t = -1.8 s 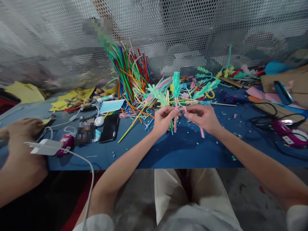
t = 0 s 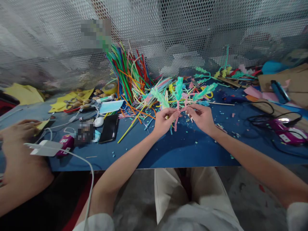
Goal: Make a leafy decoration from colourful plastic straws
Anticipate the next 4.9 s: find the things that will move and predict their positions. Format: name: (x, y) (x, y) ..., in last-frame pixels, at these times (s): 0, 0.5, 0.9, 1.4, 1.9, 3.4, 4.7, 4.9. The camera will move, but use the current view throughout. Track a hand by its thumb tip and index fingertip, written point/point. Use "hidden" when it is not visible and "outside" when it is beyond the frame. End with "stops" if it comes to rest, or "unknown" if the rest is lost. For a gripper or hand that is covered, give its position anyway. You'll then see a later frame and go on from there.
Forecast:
pink straw sprig with green leaves: (179, 104) (181, 104) (183, 107) (179, 103) (183, 109) (179, 104) (181, 104) (176, 102)
left hand: (181, 112)/(179, 114) (180, 112)/(180, 114) (181, 114)/(180, 114) (177, 110)/(177, 113) (177, 112)/(175, 112) (183, 109)/(181, 115) (187, 109)/(183, 115) (182, 111)/(181, 115)
right hand: (186, 108)/(184, 111) (186, 109)/(186, 110) (189, 107)/(189, 113) (184, 112)/(183, 110) (181, 115)/(183, 113) (185, 110)/(181, 113) stops

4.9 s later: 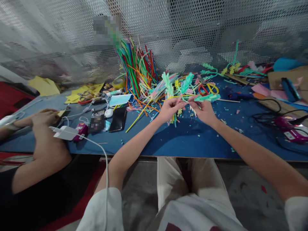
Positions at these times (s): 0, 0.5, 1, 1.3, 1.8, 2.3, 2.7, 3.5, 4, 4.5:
pink straw sprig with green leaves: (181, 96) (184, 106) (179, 97) (176, 96) (184, 103) (174, 95) (178, 98) (177, 97) (182, 101) (181, 100)
left hand: (186, 104)/(185, 108) (185, 111)/(183, 115) (180, 102)/(180, 108) (181, 101)/(182, 104) (187, 109)/(184, 113) (179, 100)/(179, 104) (182, 106)/(180, 111) (184, 102)/(180, 108) (187, 110)/(183, 114) (187, 108)/(182, 114)
right hand: (189, 102)/(188, 103) (197, 103)/(198, 103) (190, 107)/(191, 108) (190, 107)/(190, 109) (191, 97)/(196, 99) (190, 112)/(186, 111) (194, 104)/(198, 105) (189, 110)/(189, 112) (196, 106)/(197, 105) (194, 100)/(196, 102)

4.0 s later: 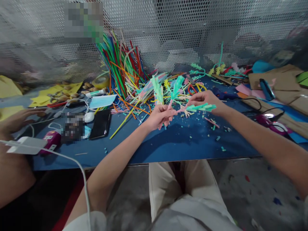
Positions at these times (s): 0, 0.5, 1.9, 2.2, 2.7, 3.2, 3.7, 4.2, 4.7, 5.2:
pink straw sprig with green leaves: (172, 103) (171, 102) (171, 94) (177, 102) (174, 100) (169, 95) (177, 99) (180, 102) stops
left hand: (178, 113)/(174, 116) (178, 110)/(173, 117) (176, 102)/(168, 107) (181, 111)/(170, 116) (179, 110)/(171, 115) (175, 101)/(169, 108) (178, 105)/(177, 108) (183, 109)/(181, 111) (187, 109)/(185, 115) (186, 109)/(185, 112)
right hand: (187, 107)/(187, 107) (185, 102)/(187, 104) (187, 102)/(187, 105) (189, 100)/(189, 102) (188, 102)/(188, 103) (184, 113)/(180, 111) (190, 104)/(186, 105) (192, 103)/(189, 105) (194, 105)/(192, 106) (193, 103)/(191, 105)

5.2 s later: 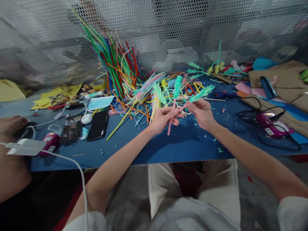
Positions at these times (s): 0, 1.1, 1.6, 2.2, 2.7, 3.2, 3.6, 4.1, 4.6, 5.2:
pink straw sprig with green leaves: (176, 102) (152, 93) (151, 90) (149, 88) (161, 92) (161, 94) (162, 95) (156, 90) (174, 98) (179, 103)
scissors with red and yellow handles: (194, 87) (191, 87) (207, 77) (202, 85) (190, 102) (186, 102) (187, 104) (203, 92) (213, 95) (213, 95)
left hand: (180, 110)/(180, 113) (160, 97)/(162, 100) (156, 95)/(155, 98) (155, 94)/(155, 98) (160, 97)/(154, 106) (161, 98)/(154, 108) (162, 99)/(155, 108) (160, 97)/(156, 105) (173, 105)/(165, 114) (178, 110)/(170, 119)
right hand: (187, 104)/(186, 105) (189, 92)/(193, 89) (200, 73)/(201, 84) (194, 95)/(203, 88) (188, 107)/(195, 103) (183, 107)/(193, 107) (185, 109)/(194, 110) (200, 98)/(207, 99) (186, 105)/(182, 99) (183, 110)/(181, 109)

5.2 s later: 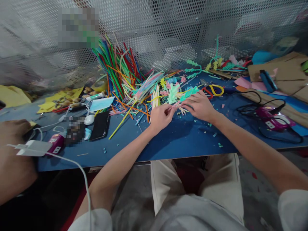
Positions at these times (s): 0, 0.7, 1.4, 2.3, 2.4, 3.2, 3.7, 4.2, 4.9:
pink straw sprig with green leaves: (177, 100) (181, 95) (170, 90) (184, 92) (184, 92) (180, 93) (177, 94) stops
left hand: (176, 107)/(169, 116) (174, 104)/(175, 106) (167, 96)/(170, 103) (166, 108)/(165, 109) (165, 105)/(165, 105) (175, 103)/(175, 102) (175, 104)/(175, 102) (177, 105)/(176, 103) (178, 106)/(175, 108)
right hand: (182, 107)/(180, 106) (187, 100)/(185, 99) (173, 102)/(169, 104) (182, 94)/(182, 98) (182, 95)/(181, 96) (179, 98)/(177, 100) (176, 101)/(177, 102) (177, 100)/(177, 102) (177, 100)/(178, 105)

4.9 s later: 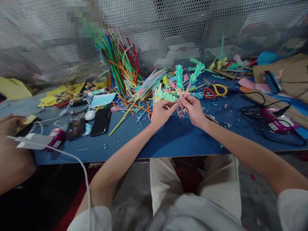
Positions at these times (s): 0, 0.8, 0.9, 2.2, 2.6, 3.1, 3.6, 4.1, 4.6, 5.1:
left hand: (181, 103)/(177, 106) (175, 102)/(175, 97) (175, 102)/(175, 97) (176, 102)/(179, 99) (177, 103)/(178, 100) (178, 104)/(173, 106) (176, 102)/(176, 105) (175, 100)/(173, 101) stops
right hand: (180, 97)/(180, 103) (177, 100)/(177, 102) (177, 100)/(177, 103) (179, 99)/(179, 97) (179, 98)/(180, 97) (180, 98)/(182, 97) (178, 99)/(181, 96) (177, 101)/(179, 98) (177, 100)/(177, 101) (179, 99)/(178, 101)

